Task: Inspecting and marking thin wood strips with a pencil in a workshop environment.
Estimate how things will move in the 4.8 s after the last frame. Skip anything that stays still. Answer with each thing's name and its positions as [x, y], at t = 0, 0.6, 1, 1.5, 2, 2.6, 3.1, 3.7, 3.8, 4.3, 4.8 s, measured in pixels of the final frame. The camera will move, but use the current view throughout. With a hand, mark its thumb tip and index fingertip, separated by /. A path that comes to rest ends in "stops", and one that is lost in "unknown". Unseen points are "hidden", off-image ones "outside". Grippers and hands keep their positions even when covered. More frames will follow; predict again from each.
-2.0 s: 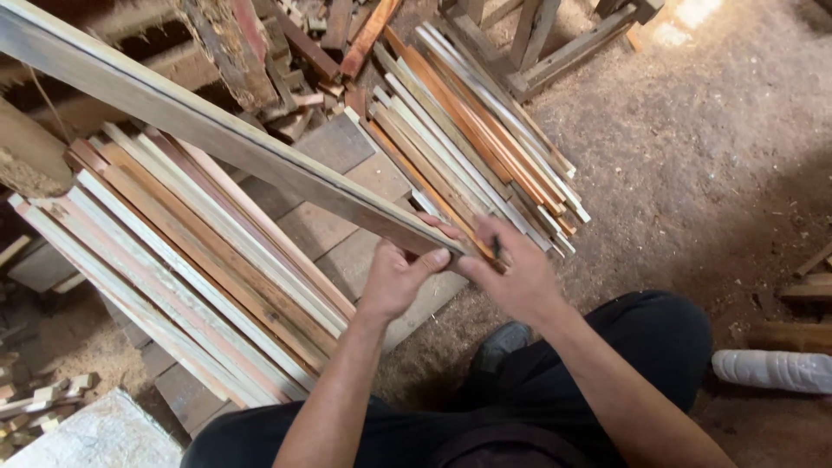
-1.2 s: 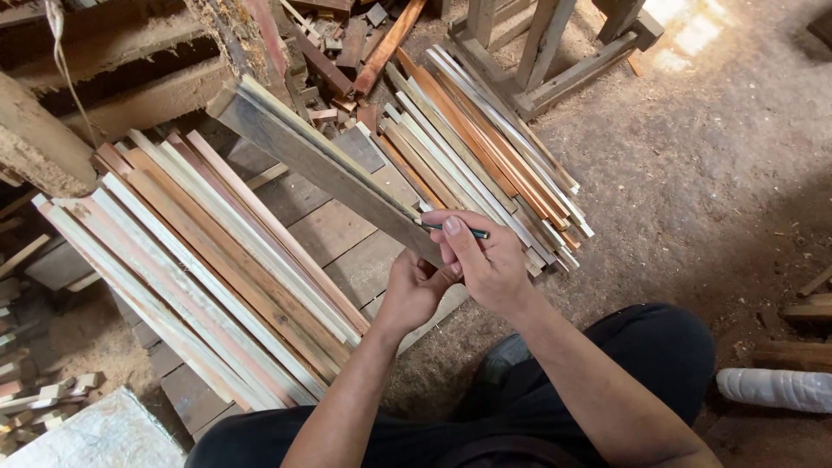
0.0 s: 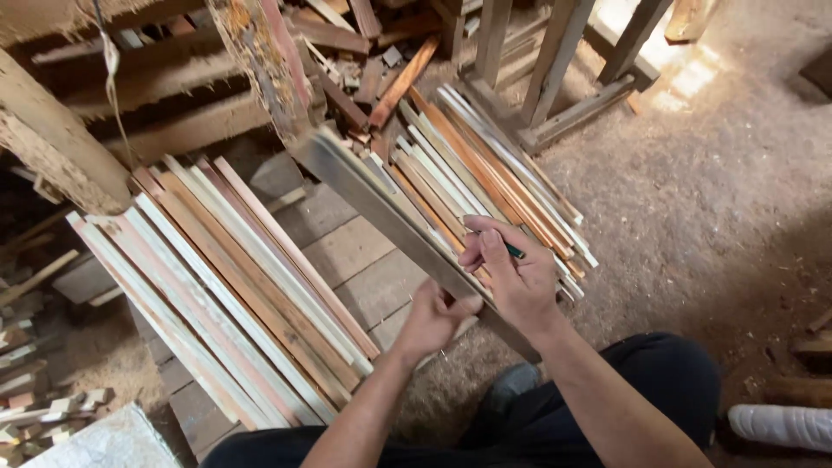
flat gray-brown wooden template slat: [422, 250] [441, 259] [436, 258] [376, 240] [354, 254] [256, 314] [235, 310] [383, 248] [392, 256] [393, 264] [393, 264]
short green pencil: [498, 243] [456, 214] [457, 220] [463, 264] [459, 310] [337, 335] [294, 330] [440, 318] [444, 319] [492, 281] [529, 253]
cream wood strip: [432, 243] [452, 249] [448, 251] [384, 232] [357, 249] [246, 296] [221, 294] hidden hidden hidden hidden
left hand: [477, 305]/[472, 282] [478, 315]/[476, 298] [482, 316]/[477, 296] [452, 293]/[450, 274] [392, 282]/[384, 257] [248, 326]/[253, 317] [229, 317]/[224, 307] [425, 315]/[411, 302] [429, 316]/[416, 301] [449, 282]/[442, 270] [483, 262]/[474, 254]
right hand: [486, 231]/[467, 222] [436, 197]/[409, 195] [437, 205]/[416, 207] [444, 256]/[428, 259] [438, 311]/[432, 303] [317, 335]/[308, 337] [269, 332]/[270, 326] [426, 320]/[437, 301] [430, 324]/[440, 307] [506, 267]/[509, 257] [515, 270]/[518, 259]

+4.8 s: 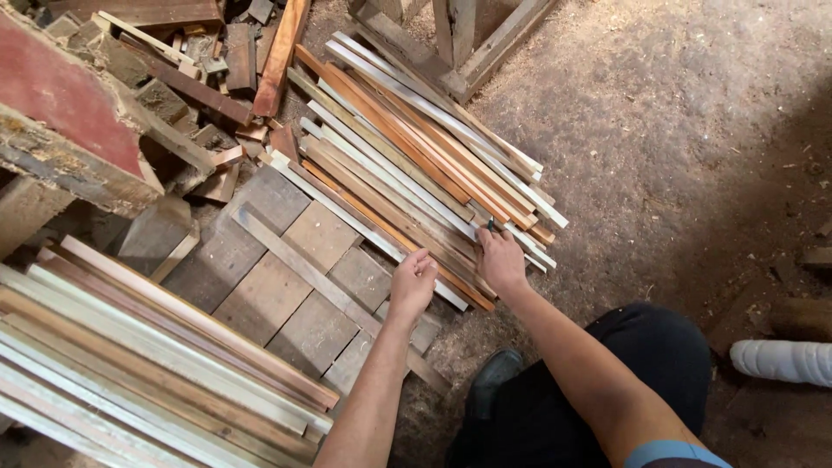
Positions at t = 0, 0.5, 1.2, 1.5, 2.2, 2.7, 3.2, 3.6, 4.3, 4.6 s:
flat gray-brown wooden template slat: [341, 300] [341, 300] [341, 300] [341, 300] [259, 312] [270, 321] [97, 370] [69, 360] [87, 328] [70, 341]
short green pencil: [491, 227] [467, 276] [403, 336] [403, 352] [422, 419] [424, 414] [422, 388] [408, 380] [296, 438] [307, 443]
white wood strip: [397, 182] [395, 205] [248, 235] [273, 289] [284, 290] [286, 294] [114, 331] [88, 323] [109, 293] [93, 303]
left hand: [434, 267]/[425, 253] [418, 245]/[404, 242] [321, 374]/[311, 355] [329, 393]/[316, 359] [358, 413]/[354, 364] [354, 399]/[349, 361] [221, 438]/[199, 396] [283, 419]/[270, 377] [358, 430]/[351, 412] [347, 438]/[340, 418]
right hand: [479, 251]/[480, 236] [454, 279]/[447, 273] [387, 372]/[395, 343] [387, 376]/[401, 345] [399, 421]/[400, 387] [402, 425]/[404, 395] [403, 396]/[392, 374] [389, 384]/[379, 355] [281, 440]/[261, 435] [281, 443]/[257, 446]

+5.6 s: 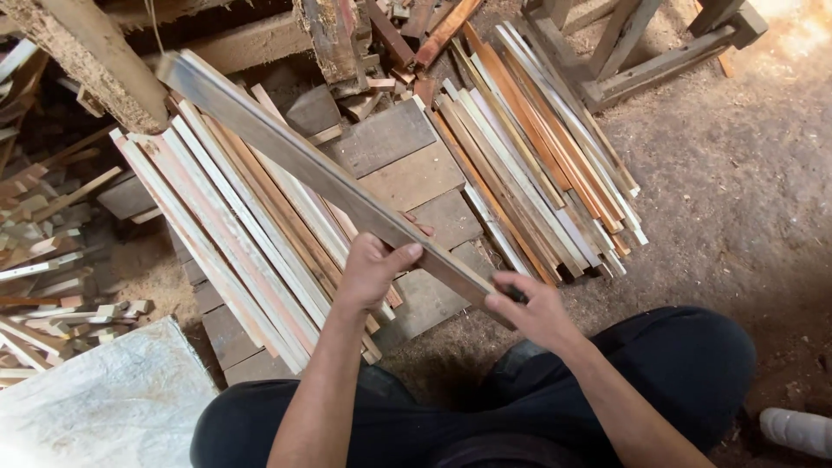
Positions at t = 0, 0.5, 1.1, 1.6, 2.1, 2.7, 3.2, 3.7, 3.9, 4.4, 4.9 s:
flat gray-brown wooden template slat: [345, 195] [368, 191] [377, 207] [467, 264] [455, 263] [391, 227] [398, 242] [412, 245] [421, 251] [432, 267] [432, 267]
short green pencil: [512, 292] [466, 240] [495, 288] [486, 203] [474, 220] [493, 269] [511, 301] [507, 294] [496, 301] [423, 318] [308, 294]
white wood strip: [355, 183] [381, 182] [388, 198] [480, 257] [468, 255] [402, 218] [401, 218] [461, 229] [453, 222] [342, 210] [248, 239]
left hand: [422, 243]/[416, 218] [459, 275]/[458, 252] [450, 264]/[445, 240] [481, 290]/[477, 265] [468, 279]/[466, 257] [422, 243]/[415, 225] [385, 224]/[379, 216] [411, 242]/[402, 228] [418, 246]/[396, 228] [343, 231]/[343, 224] [279, 261]/[264, 255]
right hand: [487, 303]/[494, 279] [443, 231]/[429, 229] [469, 295]/[475, 279] [474, 192]/[450, 174] [457, 197]/[434, 221] [482, 262]/[467, 263] [493, 292]/[486, 303] [481, 294]/[494, 289] [475, 302]/[488, 293] [398, 315]/[401, 302] [312, 310]/[309, 305]

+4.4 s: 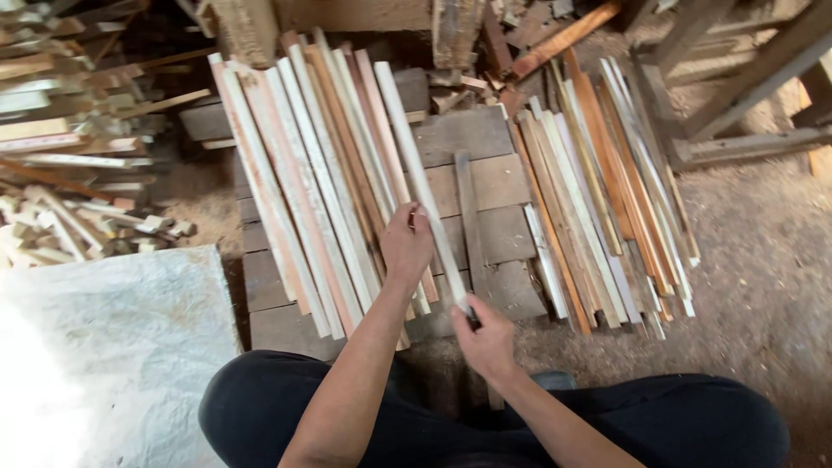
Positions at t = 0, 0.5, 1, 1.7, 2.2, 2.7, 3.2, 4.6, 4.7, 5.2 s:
flat gray-brown wooden template slat: [477, 273] [477, 273] [477, 273] [477, 273] [477, 273] [477, 273] [477, 273] [508, 188] [501, 194] [480, 198]
short green pencil: [473, 319] [365, 263] [482, 267] [630, 244] [603, 239] [553, 323] [531, 312] [544, 311] [539, 316] [534, 324]
white wood strip: [424, 192] [324, 195] hidden hidden hidden hidden hidden hidden hidden hidden
yellowish speckled wood strip: [586, 161] [586, 161] [586, 161] [586, 161] [585, 160] [519, 191] [467, 180] [475, 193] [478, 198] [471, 199]
left hand: [419, 212]/[419, 206] [345, 224]/[332, 214] [438, 229]/[433, 215] [570, 272]/[559, 255] [567, 261]/[560, 252] [526, 229]/[532, 226] [495, 250]/[488, 229] [495, 265]/[494, 239] [498, 269]/[500, 243] [523, 277]/[517, 240]
right hand: [449, 308]/[454, 297] [365, 279]/[362, 274] [473, 272]/[472, 254] [612, 249]/[626, 243] [594, 235]/[591, 236] [533, 319]/[527, 322] [512, 305]/[515, 306] [518, 304]/[538, 285] [517, 308]/[528, 287] [522, 315]/[538, 289]

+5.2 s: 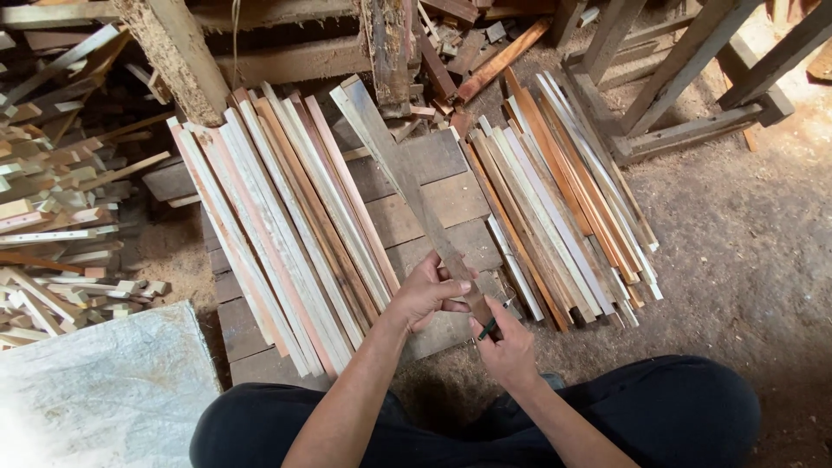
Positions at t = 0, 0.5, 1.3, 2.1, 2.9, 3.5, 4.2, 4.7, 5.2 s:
flat gray-brown wooden template slat: [422, 218] [414, 216] [359, 202] [385, 194] [388, 193] [393, 202] [492, 291] [455, 256] [417, 233]
short green pencil: [486, 330] [487, 326] [510, 322] [491, 261] [503, 265] [524, 301] [511, 242] [523, 291] [547, 293]
yellowish speckled wood strip: [413, 221] [426, 212] [366, 193] [388, 185] [389, 183] [395, 194] [499, 282] [460, 250] [415, 227]
left hand: [467, 288]/[460, 253] [471, 291]/[467, 262] [433, 248]/[421, 222] [483, 268]/[469, 240] [482, 273]/[475, 246] [486, 277]/[477, 248] [496, 310]/[492, 285] [479, 279]/[475, 250] [438, 249]/[427, 225]
right hand: [474, 323]/[485, 296] [474, 320]/[485, 292] [491, 308]/[505, 288] [479, 246]/[460, 245] [487, 247]/[466, 247] [493, 303]/[506, 279] [504, 219]/[470, 210] [512, 270]/[495, 289] [529, 274]/[510, 285]

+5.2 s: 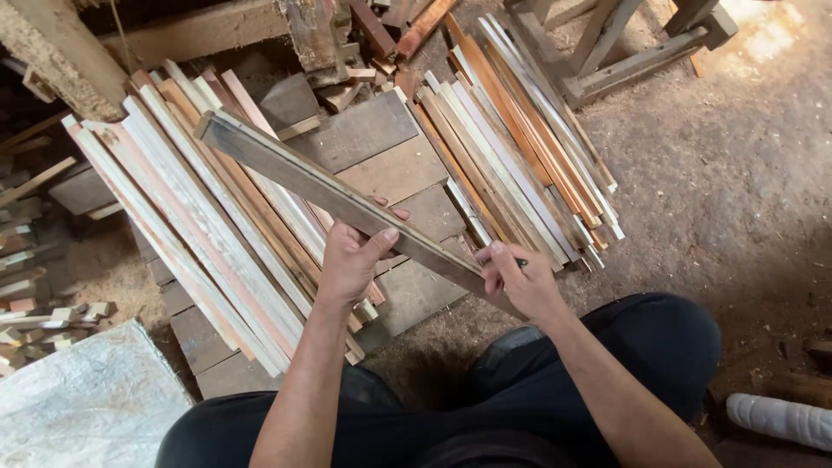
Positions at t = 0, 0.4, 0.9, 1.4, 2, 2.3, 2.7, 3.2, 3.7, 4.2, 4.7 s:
flat gray-brown wooden template slat: [364, 218] [369, 248] [284, 285] [298, 278] [392, 234] [437, 227] stops
short green pencil: [514, 261] [456, 287] [335, 255] [318, 248] [433, 271] [453, 257] [520, 236] [527, 255] [522, 257] [516, 259] [508, 263]
yellowish speckled wood strip: [373, 208] [382, 234] [301, 214] [295, 205] [268, 201] stops
orange-tan wood strip: [473, 190] [473, 190] [473, 190] [473, 190] [473, 190] [473, 190] [473, 190] [480, 181] [475, 168] [465, 214] [356, 174]
left hand: [396, 230]/[382, 206] [355, 230]/[344, 229] [238, 240]/[232, 235] [255, 230]/[251, 225] [388, 232]/[372, 214] [449, 261]/[435, 247] [466, 257]/[454, 243] [467, 255]/[461, 245] [469, 248]/[460, 200] [469, 227]/[464, 208] [369, 189]/[371, 165]
right hand: [494, 244]/[476, 257] [433, 281]/[429, 280] [314, 253]/[321, 246] [309, 256]/[308, 249] [413, 276]/[418, 257] [444, 262]/[445, 249] [510, 238]/[515, 234] [516, 251]/[517, 251] [492, 264]/[485, 272] [455, 278]/[458, 300] [484, 270]/[489, 258]

